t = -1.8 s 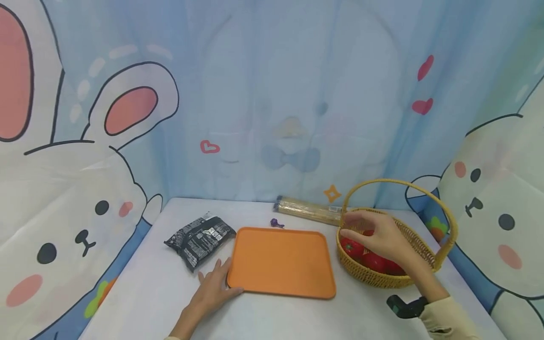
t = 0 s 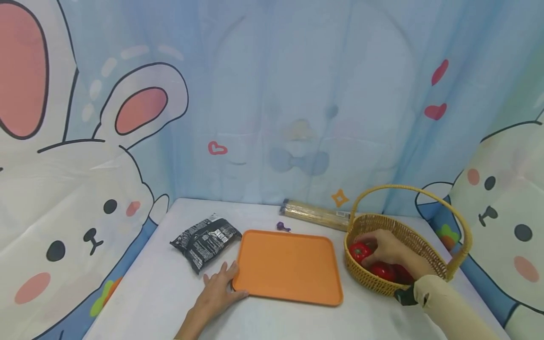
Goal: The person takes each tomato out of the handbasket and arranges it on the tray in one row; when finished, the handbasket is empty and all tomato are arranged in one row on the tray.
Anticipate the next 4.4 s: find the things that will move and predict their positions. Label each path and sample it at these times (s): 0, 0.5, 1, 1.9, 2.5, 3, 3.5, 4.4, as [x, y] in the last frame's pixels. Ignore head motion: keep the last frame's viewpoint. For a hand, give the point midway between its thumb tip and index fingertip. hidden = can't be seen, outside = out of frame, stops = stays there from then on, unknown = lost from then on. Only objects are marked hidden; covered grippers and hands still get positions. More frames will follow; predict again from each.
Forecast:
red tomato: [361, 252] [367, 242] [355, 237] [273, 239] [253, 247] [251, 253] stops
right hand: [370, 250] [380, 239] [368, 229] [286, 233] [266, 241] [264, 247] [264, 247] [277, 241]

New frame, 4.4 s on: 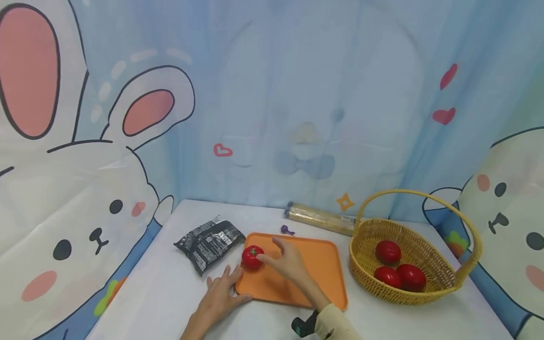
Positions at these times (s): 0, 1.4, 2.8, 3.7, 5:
red tomato: [388, 252] [388, 252] [375, 247] [323, 268] [286, 262]
right hand: [281, 245] [393, 247] [382, 241] [328, 263] [295, 257]

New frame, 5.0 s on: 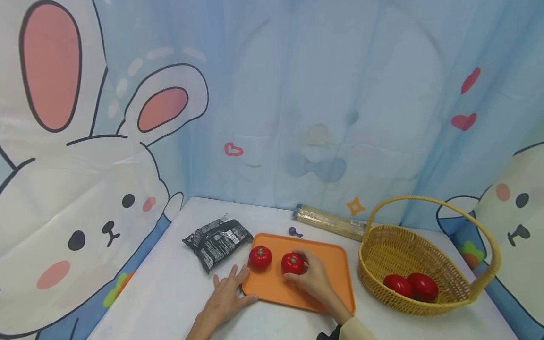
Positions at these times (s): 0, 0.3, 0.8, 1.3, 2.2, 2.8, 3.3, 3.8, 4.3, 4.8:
red tomato: [398, 286] [398, 286] [398, 286] [398, 286] [391, 258] [387, 245] [384, 246] [379, 250] [378, 257] [376, 260]

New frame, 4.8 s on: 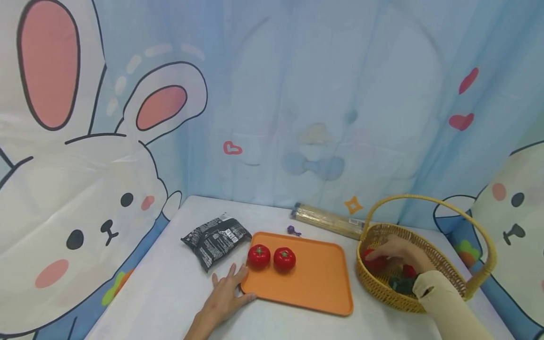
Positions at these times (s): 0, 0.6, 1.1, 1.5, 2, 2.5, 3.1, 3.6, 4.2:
red tomato: [374, 259] [372, 250] [357, 252] [334, 261] [317, 267] [315, 272] [311, 266] stops
right hand: [382, 254] [380, 245] [367, 251] [347, 261] [330, 268] [326, 271] [321, 260] [321, 259] [326, 255]

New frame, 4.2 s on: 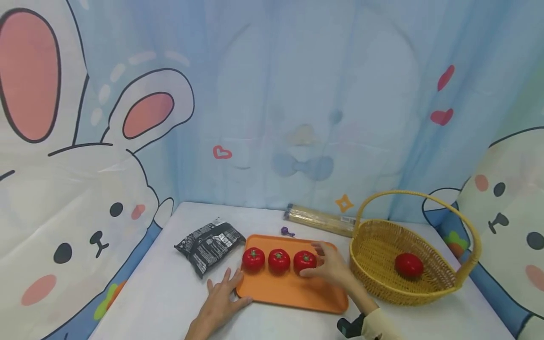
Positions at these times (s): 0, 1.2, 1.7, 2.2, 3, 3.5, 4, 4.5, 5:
red tomato: [409, 265] hidden [409, 266] [396, 260] [374, 249] [349, 255] [335, 264] stops

